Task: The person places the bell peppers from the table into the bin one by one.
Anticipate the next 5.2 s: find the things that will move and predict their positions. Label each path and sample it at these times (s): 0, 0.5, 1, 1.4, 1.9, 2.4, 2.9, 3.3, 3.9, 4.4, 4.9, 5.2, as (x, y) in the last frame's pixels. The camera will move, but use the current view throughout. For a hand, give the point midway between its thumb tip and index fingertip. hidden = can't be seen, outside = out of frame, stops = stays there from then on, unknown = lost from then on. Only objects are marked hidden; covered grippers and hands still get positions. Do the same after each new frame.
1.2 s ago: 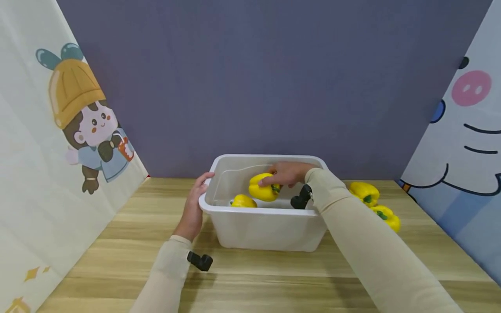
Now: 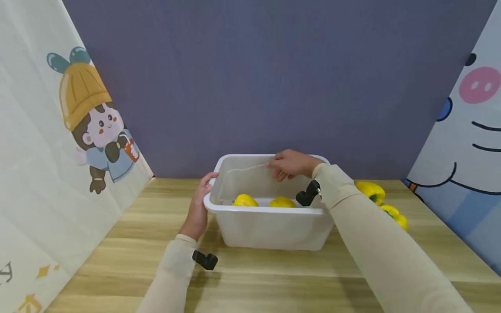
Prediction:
right hand: (270, 169) (275, 156) (297, 156) (311, 158) (322, 160) (341, 161) (355, 179) (359, 184) (375, 186) (389, 191) (397, 195) (399, 199)

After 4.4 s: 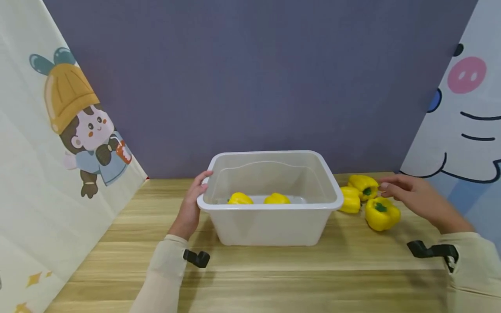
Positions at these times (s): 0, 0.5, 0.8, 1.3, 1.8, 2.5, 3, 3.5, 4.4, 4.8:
right hand: (384, 185) (393, 189) (395, 193) (389, 203) (383, 204) (384, 205) (386, 206) stops

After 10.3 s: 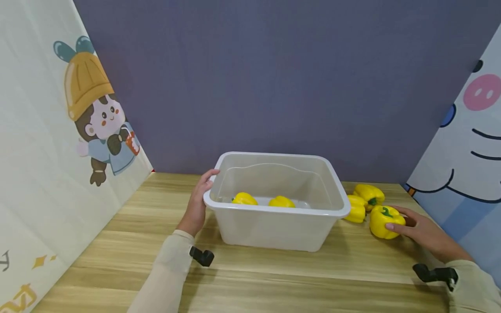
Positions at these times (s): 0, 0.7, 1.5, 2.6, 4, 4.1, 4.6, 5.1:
yellow bell pepper: (387, 222) (384, 215) (384, 213) (380, 212) (384, 209) (385, 209) (382, 208) (381, 207)
right hand: (395, 217) (394, 211) (395, 209) (390, 207) (392, 202) (393, 202) (390, 200) (390, 198)

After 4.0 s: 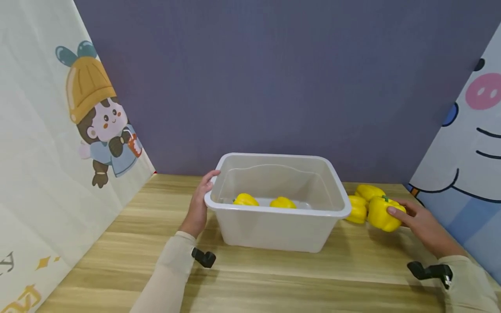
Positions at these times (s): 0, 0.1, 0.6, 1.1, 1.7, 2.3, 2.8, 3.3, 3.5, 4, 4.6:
yellow bell pepper: (386, 213) (386, 213) (383, 212) (382, 211) (383, 209) (381, 207) (380, 206) (379, 204) (376, 201) (372, 191) (365, 183)
right hand: (394, 206) (394, 206) (391, 204) (391, 202) (392, 201) (391, 199) (390, 197) (389, 196) (385, 193) (380, 181) (375, 176)

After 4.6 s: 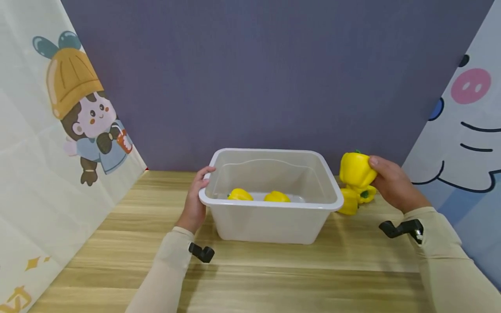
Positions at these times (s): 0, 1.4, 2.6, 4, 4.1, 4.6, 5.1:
yellow bell pepper: (358, 170) (328, 155) (301, 149) (269, 158) (268, 158) (268, 162) (267, 170)
right hand: (368, 163) (333, 145) (304, 139) (270, 147) (269, 149) (268, 153) (266, 162)

